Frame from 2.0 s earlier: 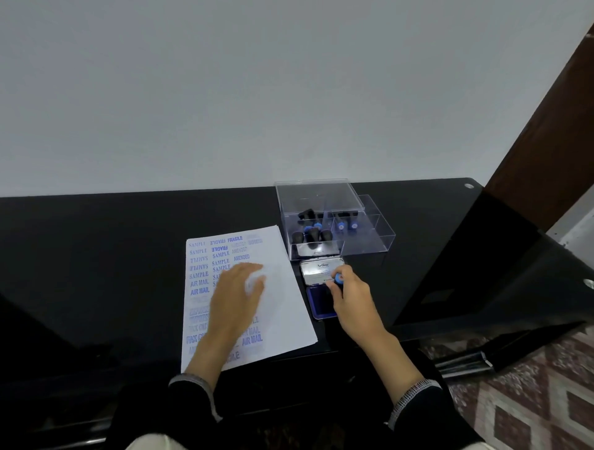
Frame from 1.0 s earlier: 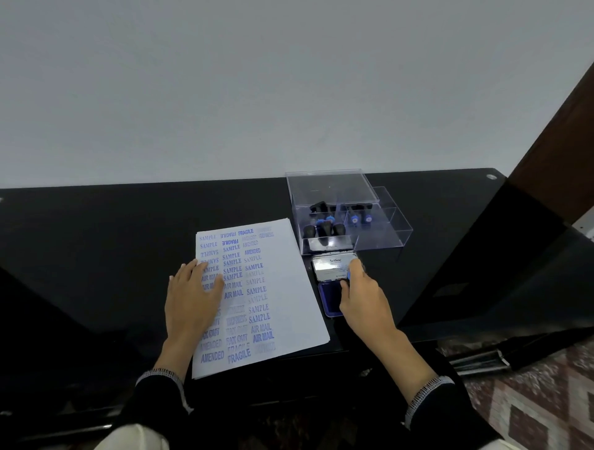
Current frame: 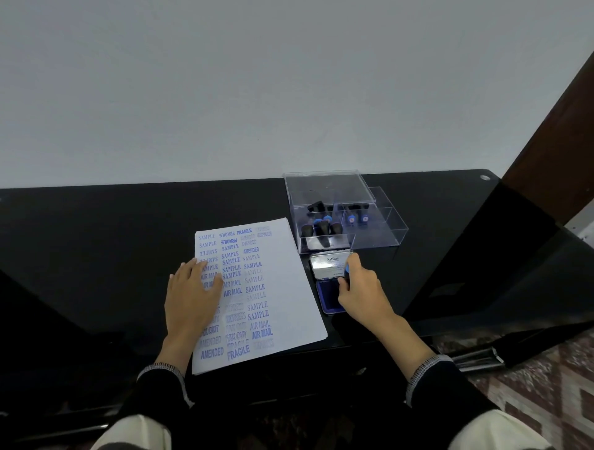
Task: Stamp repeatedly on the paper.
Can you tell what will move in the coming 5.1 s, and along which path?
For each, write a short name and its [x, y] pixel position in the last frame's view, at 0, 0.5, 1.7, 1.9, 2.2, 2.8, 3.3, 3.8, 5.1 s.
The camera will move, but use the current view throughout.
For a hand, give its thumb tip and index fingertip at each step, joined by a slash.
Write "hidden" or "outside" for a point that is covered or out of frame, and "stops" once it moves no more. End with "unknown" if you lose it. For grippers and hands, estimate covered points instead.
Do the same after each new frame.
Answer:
right hand: [342, 280]/[346, 272] [340, 281]/[344, 273] [339, 279]/[345, 270] [339, 281]/[346, 274] [340, 281]/[347, 277] [339, 281]/[344, 275] [340, 270]/[348, 280] [342, 267]/[347, 281] [342, 274]/[347, 280]

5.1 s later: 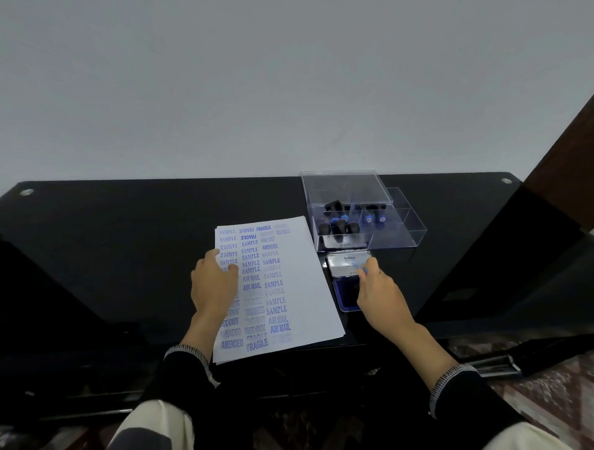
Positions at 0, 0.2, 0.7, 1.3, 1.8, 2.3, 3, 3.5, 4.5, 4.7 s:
black rubber stamp with blue-topped handle: [365, 272] [364, 269] [369, 260] [356, 266] [313, 243] [285, 222] [284, 231] [283, 231] stops
left hand: [233, 263]/[223, 251] [228, 262]/[218, 252] [221, 269]/[233, 261] [220, 275]/[222, 268] [258, 261]/[252, 244] [265, 250]/[254, 237] [267, 252]/[264, 236] stops
right hand: [360, 272]/[365, 278] [359, 270]/[363, 274] [363, 259]/[366, 267] [351, 264]/[355, 269] [313, 236]/[312, 246] [278, 212]/[286, 220] [276, 220]/[282, 223] [274, 222]/[280, 221] stops

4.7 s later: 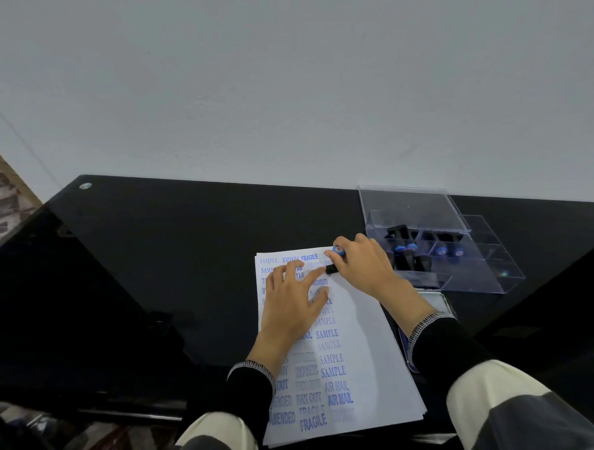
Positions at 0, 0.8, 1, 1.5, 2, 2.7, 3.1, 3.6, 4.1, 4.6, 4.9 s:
black rubber stamp with blue-topped handle: [336, 259] [337, 260] [336, 259] [356, 237] [346, 247] [344, 275] [426, 310] [459, 338] [451, 343] stops
left hand: [325, 284]/[319, 264] [277, 276]/[249, 257] [281, 278]/[254, 255] [282, 280]/[253, 269] [282, 280]/[254, 263] [280, 279]/[266, 261] [350, 321]/[350, 302] [377, 340]/[374, 317] [410, 358]/[400, 320] [419, 366]/[403, 317] [418, 366]/[402, 318]
right hand: [329, 248]/[334, 241] [329, 247]/[335, 242] [329, 248]/[336, 243] [364, 219]/[357, 233] [337, 255]/[346, 249] [337, 282]/[344, 277] [427, 297]/[425, 308] [450, 330]/[460, 345] [441, 338]/[449, 340] stops

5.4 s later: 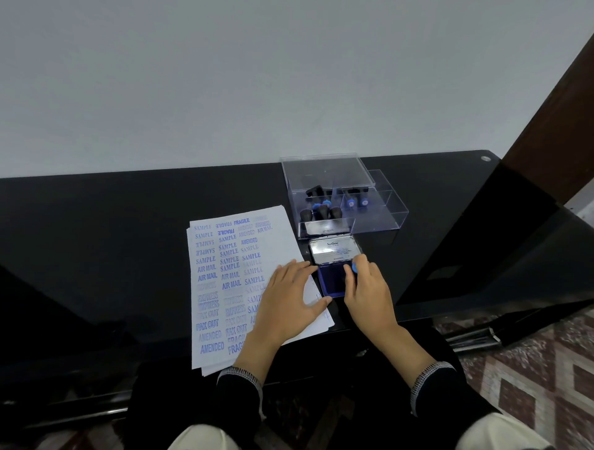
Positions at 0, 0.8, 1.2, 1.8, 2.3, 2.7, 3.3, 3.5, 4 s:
black rubber stamp with blue-topped handle: [355, 271] [366, 257] [347, 262] [350, 262] [347, 261] [345, 262] [336, 263] [333, 265] [328, 248]
left hand: [330, 292]/[317, 258] [329, 291]/[316, 258] [244, 256]/[246, 245] [210, 265]/[196, 265] [202, 262]/[202, 248] [204, 264]/[203, 252] [203, 267]/[191, 254] [200, 263]/[188, 252] [216, 253]/[214, 238]
right hand: [348, 269]/[352, 272] [358, 248]/[361, 256] [342, 264]/[346, 264] [345, 259]/[348, 260] [343, 262]/[347, 264] [341, 266]/[345, 263] [332, 259]/[335, 262] [327, 268]/[334, 265] [322, 242]/[325, 249]

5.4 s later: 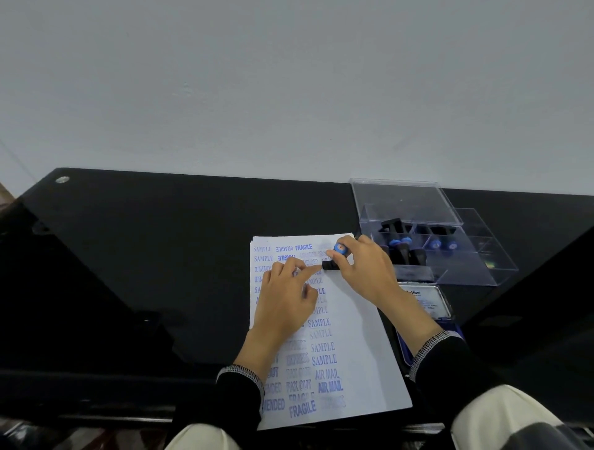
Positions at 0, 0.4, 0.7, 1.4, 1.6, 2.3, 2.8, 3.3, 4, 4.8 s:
left hand: [311, 282]/[316, 262] [312, 282]/[316, 264] [311, 281]/[317, 264] [256, 271]/[248, 253] [254, 270]/[240, 256] [260, 272]/[248, 258] stops
right hand: [331, 248]/[337, 237] [331, 249]/[337, 238] [329, 250]/[335, 242] [325, 251]/[334, 244] [326, 250]/[335, 243] [327, 251]/[334, 247] [328, 249]/[333, 245] [328, 248]/[333, 244] [329, 255]/[333, 256] [329, 255]/[334, 258]

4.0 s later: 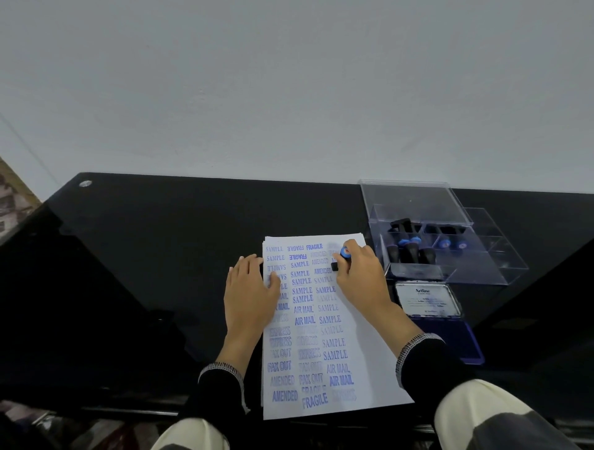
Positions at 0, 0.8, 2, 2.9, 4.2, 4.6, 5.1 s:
black rubber stamp with blue-topped handle: [343, 258] [343, 259] [342, 255] [341, 258] [342, 258] [356, 250] [381, 242]
right hand: [339, 254]/[344, 255] [339, 254]/[345, 257] [338, 250]/[343, 249] [337, 252]/[343, 252] [338, 254]/[343, 254] [348, 245]/[356, 246] [380, 233]/[382, 239]

